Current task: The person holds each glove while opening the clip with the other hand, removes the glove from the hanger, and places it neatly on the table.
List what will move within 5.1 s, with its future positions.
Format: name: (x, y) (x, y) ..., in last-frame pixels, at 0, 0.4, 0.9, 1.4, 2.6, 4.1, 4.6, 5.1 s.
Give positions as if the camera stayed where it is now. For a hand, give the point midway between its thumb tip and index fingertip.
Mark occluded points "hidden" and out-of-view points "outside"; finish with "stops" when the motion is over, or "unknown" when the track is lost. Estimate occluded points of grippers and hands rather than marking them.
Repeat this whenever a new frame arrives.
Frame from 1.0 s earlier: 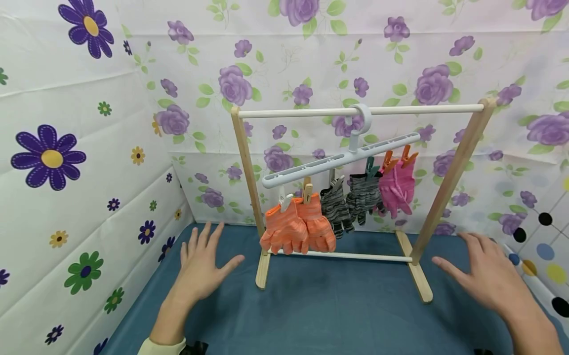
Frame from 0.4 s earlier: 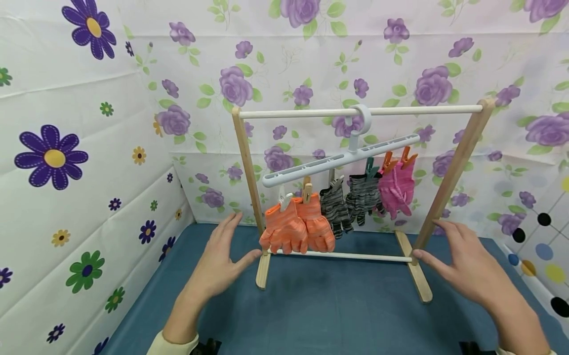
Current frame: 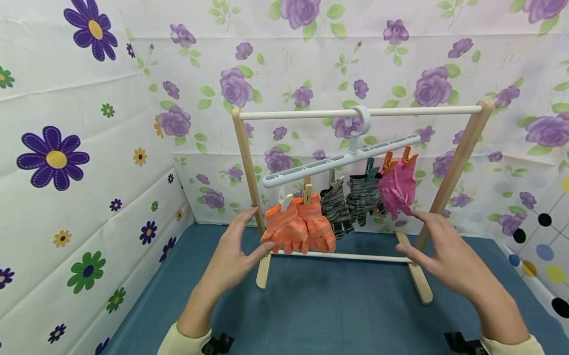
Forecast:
orange knit glove: (284, 228) (284, 228) (285, 225) (288, 226) (291, 235) (290, 237) stops
left hand: (264, 223) (275, 217) (276, 213) (276, 210) (276, 209) (277, 214) (276, 215) (275, 218)
right hand: (397, 226) (378, 221) (351, 219) (323, 213) (279, 189) stops

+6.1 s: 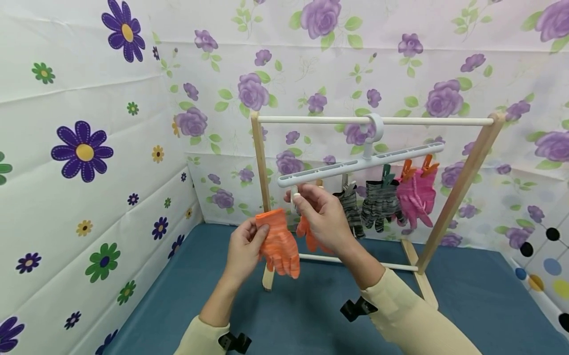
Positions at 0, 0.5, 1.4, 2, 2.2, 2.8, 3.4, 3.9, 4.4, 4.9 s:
orange knit glove: (278, 243) (265, 242) (234, 239) (221, 241) (219, 242) (216, 248) (216, 255) stops
left hand: (267, 223) (255, 222) (227, 217) (216, 218) (214, 218) (215, 225) (215, 232) (215, 235) (214, 233) (214, 226)
right hand: (289, 192) (290, 191) (289, 190) (293, 190) (293, 191) (295, 193) (297, 196) (302, 199) (310, 203) (317, 206)

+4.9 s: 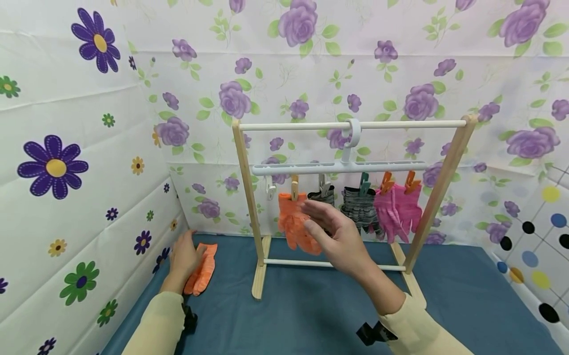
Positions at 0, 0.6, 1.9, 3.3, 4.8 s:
orange knit glove: (296, 224) (296, 224) (296, 224) (304, 241) (301, 249)
left hand: (200, 235) (204, 223) (250, 218) (293, 221) (293, 225)
right hand: (301, 211) (310, 211) (320, 207) (305, 197) (294, 193)

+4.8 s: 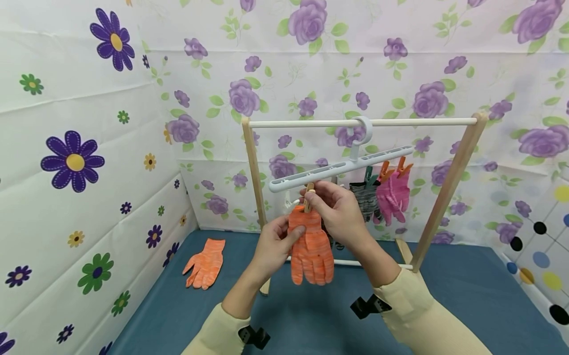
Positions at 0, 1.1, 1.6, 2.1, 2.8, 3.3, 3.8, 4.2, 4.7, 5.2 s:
orange knit glove: (309, 245) (308, 246) (307, 247) (305, 247) (300, 252) (289, 255) (275, 255) (268, 254) (256, 252) (239, 247)
left hand: (301, 221) (300, 224) (299, 224) (297, 227) (293, 232) (283, 233) (270, 234) (262, 234) (249, 231) (234, 228)

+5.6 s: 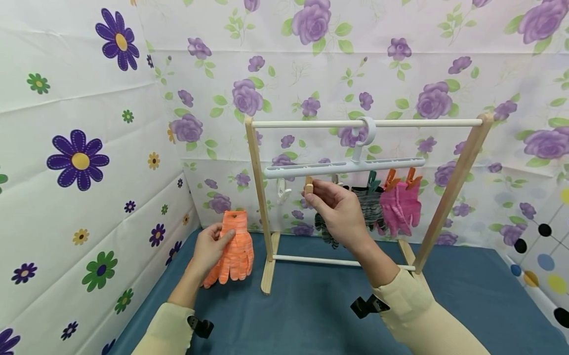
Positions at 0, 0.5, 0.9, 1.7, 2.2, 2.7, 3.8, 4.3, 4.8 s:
orange knit glove: (236, 247) (237, 248) (242, 250) (248, 254) stops
left hand: (233, 226) (236, 229) (241, 232) (244, 237) (242, 241) (240, 242) (241, 228) (253, 226) (280, 216)
right hand: (304, 189) (305, 192) (305, 194) (311, 199) (314, 204) (319, 210) (343, 221) (354, 223) (363, 221)

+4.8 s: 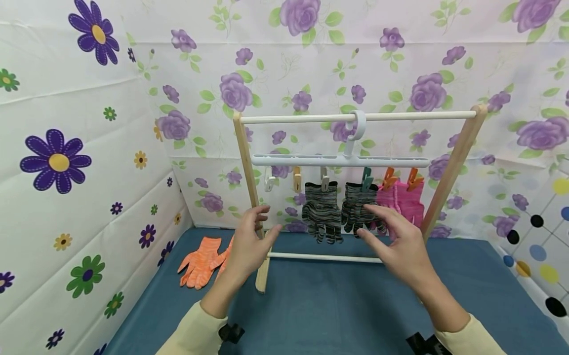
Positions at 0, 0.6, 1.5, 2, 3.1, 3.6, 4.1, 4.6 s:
black and gray striped glove: (323, 212) (323, 212) (329, 214) (328, 216) (331, 228) (330, 228) stops
left hand: (273, 214) (295, 202) (312, 199) (315, 209) (318, 214) (317, 213) (317, 209) (313, 213)
right hand: (357, 218) (359, 212) (350, 200) (340, 192) (321, 181) (319, 181) (316, 180) (314, 177)

